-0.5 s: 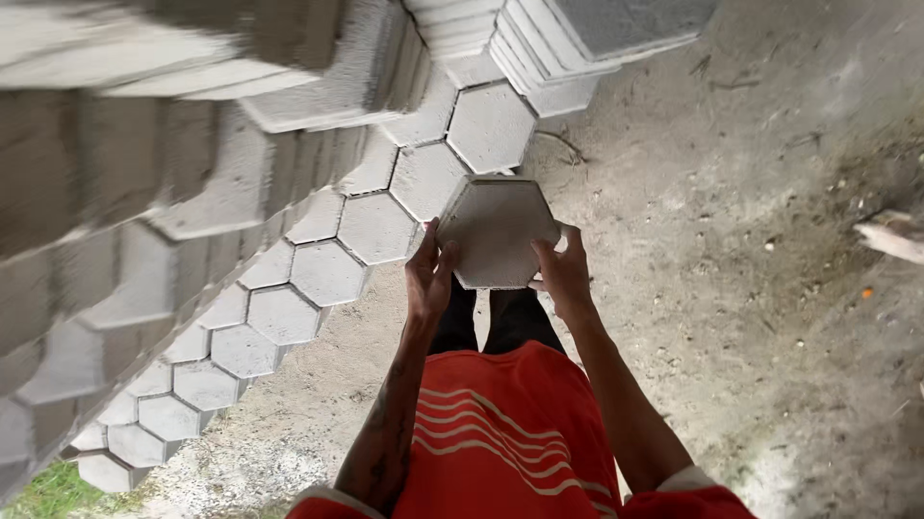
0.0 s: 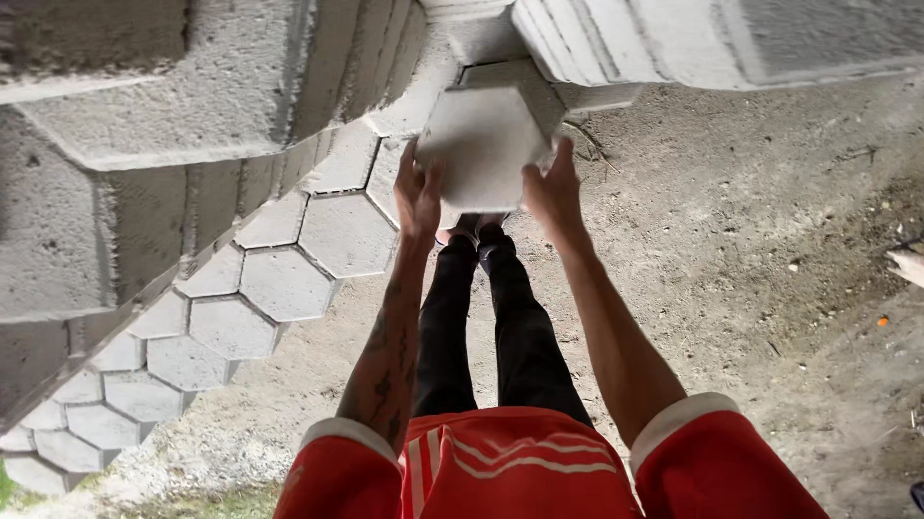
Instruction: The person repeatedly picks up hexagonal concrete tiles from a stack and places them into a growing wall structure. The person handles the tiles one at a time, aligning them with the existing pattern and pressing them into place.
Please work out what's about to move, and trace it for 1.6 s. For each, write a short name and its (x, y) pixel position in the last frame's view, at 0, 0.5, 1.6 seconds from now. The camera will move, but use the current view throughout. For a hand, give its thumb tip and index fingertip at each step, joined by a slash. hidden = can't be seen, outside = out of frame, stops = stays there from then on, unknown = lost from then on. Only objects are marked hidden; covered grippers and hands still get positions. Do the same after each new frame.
gray hexagonal concrete tile: (481, 148) (480, 106) (481, 103)
left hand: (440, 158)/(416, 138) (431, 137)/(431, 158) (448, 218)/(423, 202)
right hand: (524, 170)/(546, 133) (522, 124)/(541, 110) (550, 181)/(543, 172)

